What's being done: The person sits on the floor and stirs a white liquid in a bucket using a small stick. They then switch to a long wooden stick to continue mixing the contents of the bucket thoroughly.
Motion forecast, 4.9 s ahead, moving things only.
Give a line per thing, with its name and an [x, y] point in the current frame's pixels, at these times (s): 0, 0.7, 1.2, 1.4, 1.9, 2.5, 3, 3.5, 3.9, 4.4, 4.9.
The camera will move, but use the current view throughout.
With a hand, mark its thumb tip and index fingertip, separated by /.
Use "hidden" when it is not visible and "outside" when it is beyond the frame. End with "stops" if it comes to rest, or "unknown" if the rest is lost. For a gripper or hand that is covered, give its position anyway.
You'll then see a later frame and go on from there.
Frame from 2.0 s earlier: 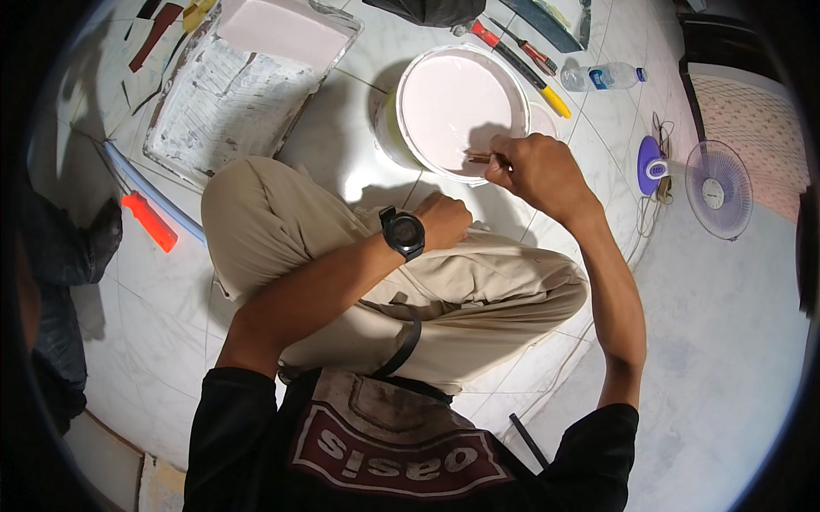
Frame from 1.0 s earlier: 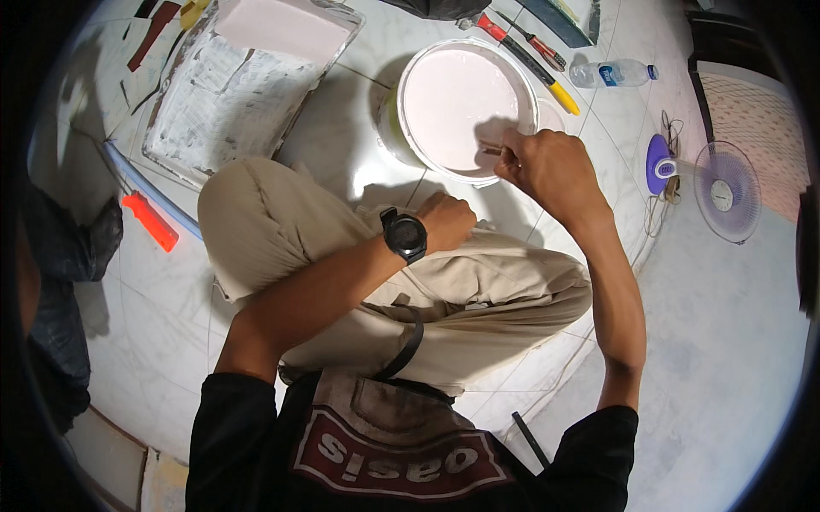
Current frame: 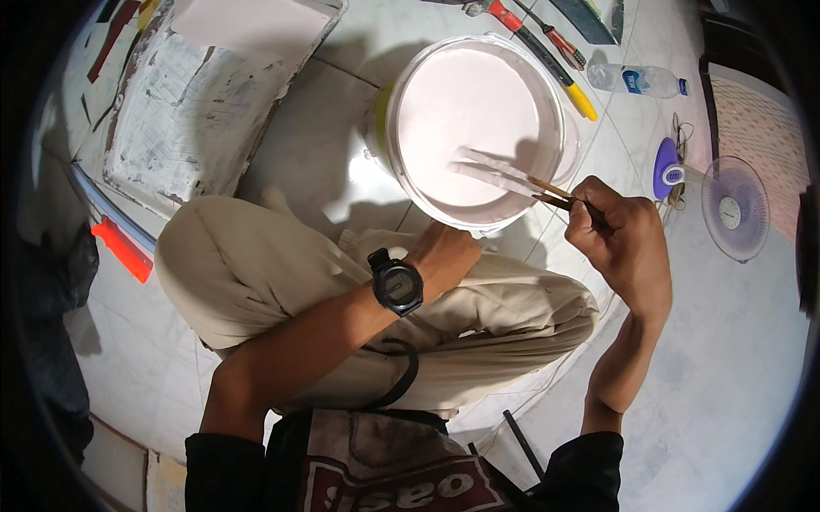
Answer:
pair of thin wooden sticks: [523, 183] [511, 159] [507, 113] [522, 116] [478, 164] [514, 143] [472, 117] [502, 155] [489, 116] [492, 164] [527, 92]
right hand: [578, 217]/[586, 215] [537, 178]/[553, 176] [529, 134]/[542, 127] [545, 141]/[555, 134] [499, 183]/[520, 178] [532, 165]/[545, 163] [498, 136]/[512, 125] [527, 173]/[526, 173] [521, 130]/[528, 120] [519, 187]/[519, 184] [545, 113]/[560, 106]

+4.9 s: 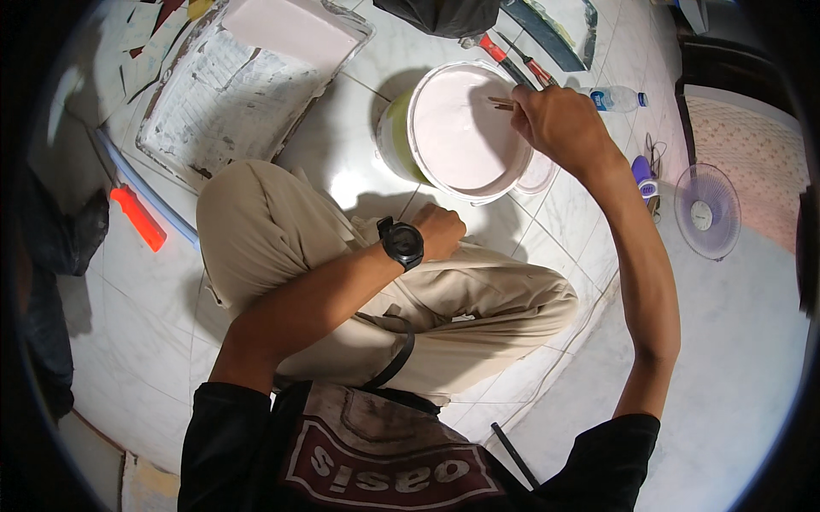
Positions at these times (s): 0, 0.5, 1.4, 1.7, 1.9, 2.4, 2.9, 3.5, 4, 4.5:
pair of thin wooden sticks: [505, 104] [467, 160] [510, 143] [527, 143] [528, 141] [518, 141] [522, 130] [465, 136] [504, 131] [470, 122]
left hand: [455, 246]/[444, 237] [455, 247]/[445, 238] [499, 151]/[511, 125] [516, 151]/[512, 143] [517, 153]/[517, 141] [505, 150]/[509, 139] [488, 124]/[506, 78] [459, 330]/[455, 316] [440, 246]/[437, 242] [440, 234]/[438, 231]
right hand: [518, 118]/[531, 113] [479, 173]/[488, 167] [531, 151]/[538, 149] [614, 131]/[593, 105] [695, 209]/[660, 139] [594, 191]/[594, 152] [529, 134]/[529, 124] [463, 144]/[461, 136] [500, 135]/[505, 127] [469, 126]/[465, 119]

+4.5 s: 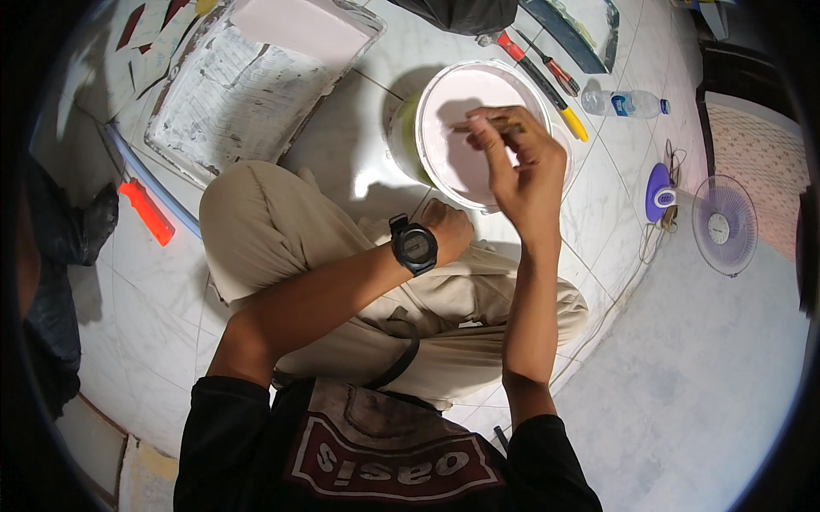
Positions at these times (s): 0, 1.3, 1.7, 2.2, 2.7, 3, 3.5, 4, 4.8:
pair of thin wooden sticks: [482, 127] [518, 146] [485, 125] [500, 140] [553, 129] [523, 140] [544, 138] [519, 153] [537, 133]
right hand: [481, 130]/[477, 122] [513, 145]/[510, 148] [494, 114]/[473, 122] [495, 138]/[494, 144] [622, 146]/[596, 138] [527, 132]/[511, 139] [608, 152]/[584, 144] [518, 145]/[507, 152] [548, 130]/[531, 133]

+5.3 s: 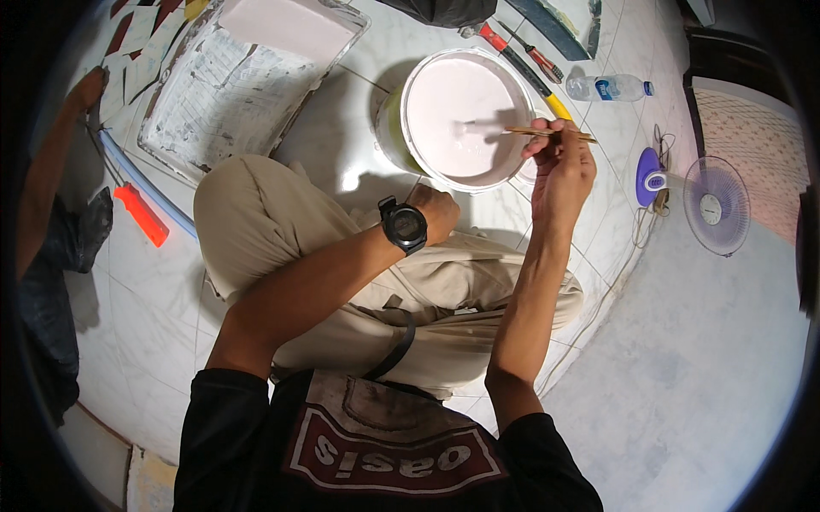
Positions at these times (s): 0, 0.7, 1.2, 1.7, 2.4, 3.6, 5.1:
pair of thin wooden sticks: [525, 131] [498, 135] [530, 114] [499, 133] [505, 131] [508, 132] [513, 126]
right hand: [573, 127]/[551, 124] [525, 117]/[498, 127] [557, 115]/[539, 115] [527, 117]/[505, 124] [513, 114]/[499, 125] [546, 120]/[522, 124] [518, 116]/[506, 124]

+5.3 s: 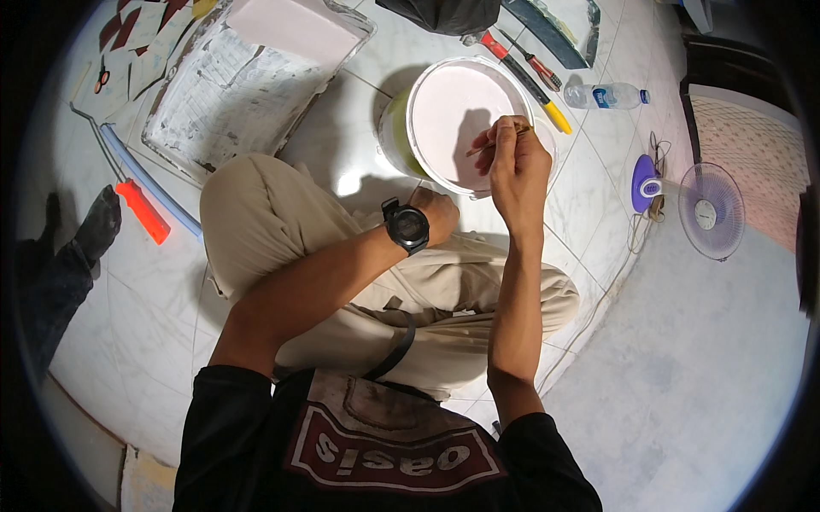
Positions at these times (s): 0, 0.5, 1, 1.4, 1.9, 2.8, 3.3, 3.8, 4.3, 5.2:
pair of thin wooden sticks: [495, 142] [533, 121] [499, 143] [533, 124] [493, 133] [596, 162] [579, 157] [612, 165] [615, 171] [598, 167]
left hand: [438, 225]/[435, 219] [436, 225]/[433, 221] [439, 224]/[435, 220] [435, 225]/[433, 221] [437, 217]/[437, 210] [431, 214]/[424, 211] [427, 223]/[421, 217] [425, 216]/[421, 212] [424, 217]/[420, 212] [420, 220]/[414, 207]
right hand: [509, 123]/[493, 135] [569, 122]/[550, 122] [519, 126]/[499, 135] [566, 127]/[546, 125] [510, 119]/[491, 127] [672, 178]/[646, 163] [657, 150]/[636, 139] [677, 160]/[659, 146] [685, 190]/[666, 173] [665, 177]/[651, 168]

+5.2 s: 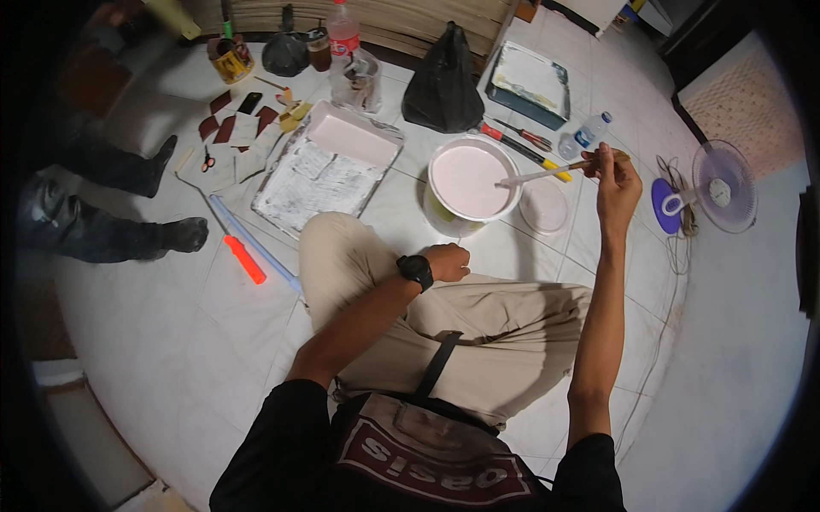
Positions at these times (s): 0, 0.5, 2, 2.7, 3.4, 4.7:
pair of thin wooden sticks: [557, 170] [545, 178] [573, 190] [567, 181] [579, 167] [561, 223]
long flat yellowish wooden stick: [173, 17] [173, 17] hidden [444, 84] [453, 91] [470, 86]
left hand: [465, 272]/[460, 266] [521, 242]/[505, 208] unknown
right hand: [604, 148]/[596, 151] [600, 166]/[592, 163] [609, 177]/[598, 176] [602, 164]/[590, 167] [627, 152]/[613, 153] [594, 228]/[582, 235]

